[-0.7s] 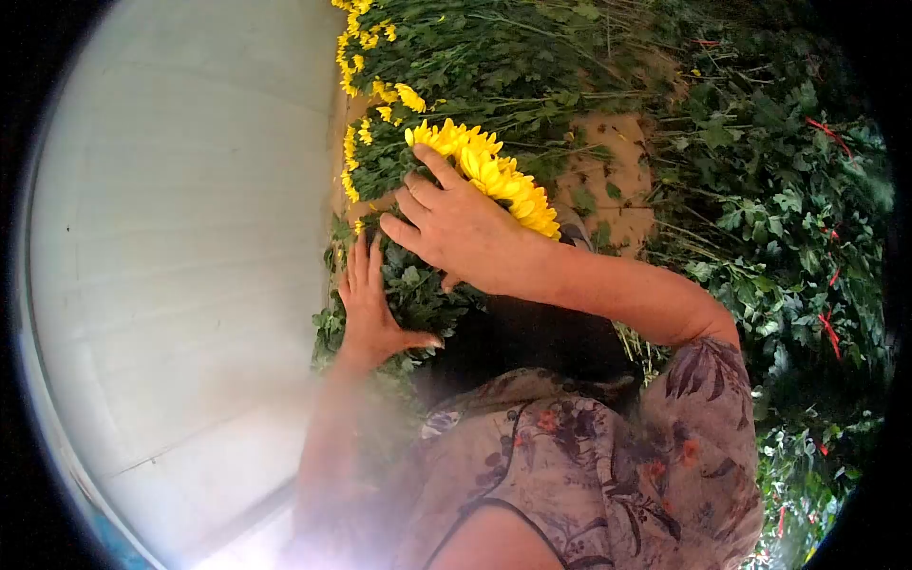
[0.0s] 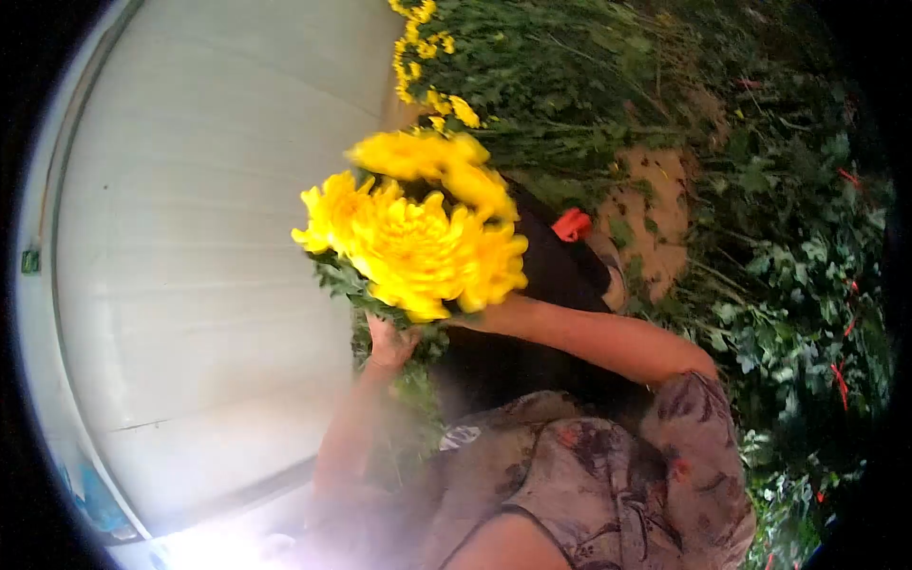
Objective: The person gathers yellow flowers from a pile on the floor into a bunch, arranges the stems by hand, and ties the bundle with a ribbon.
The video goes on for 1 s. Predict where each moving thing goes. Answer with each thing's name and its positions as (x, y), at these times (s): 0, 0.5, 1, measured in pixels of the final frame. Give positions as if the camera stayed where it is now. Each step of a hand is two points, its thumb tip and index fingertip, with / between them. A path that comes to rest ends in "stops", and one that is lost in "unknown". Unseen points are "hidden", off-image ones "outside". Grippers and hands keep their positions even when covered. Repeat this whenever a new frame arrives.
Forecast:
bunch of yellow chrysanthemums: (409, 242) (400, 243) (288, 213)
red ribbon: (571, 225) (571, 225) (548, 219)
left hand: (413, 316)/(405, 290) (386, 297)/(391, 283) (349, 339)/(335, 293)
right hand: (429, 323)/(419, 257) (450, 295)/(446, 244) (547, 209)/(547, 219)

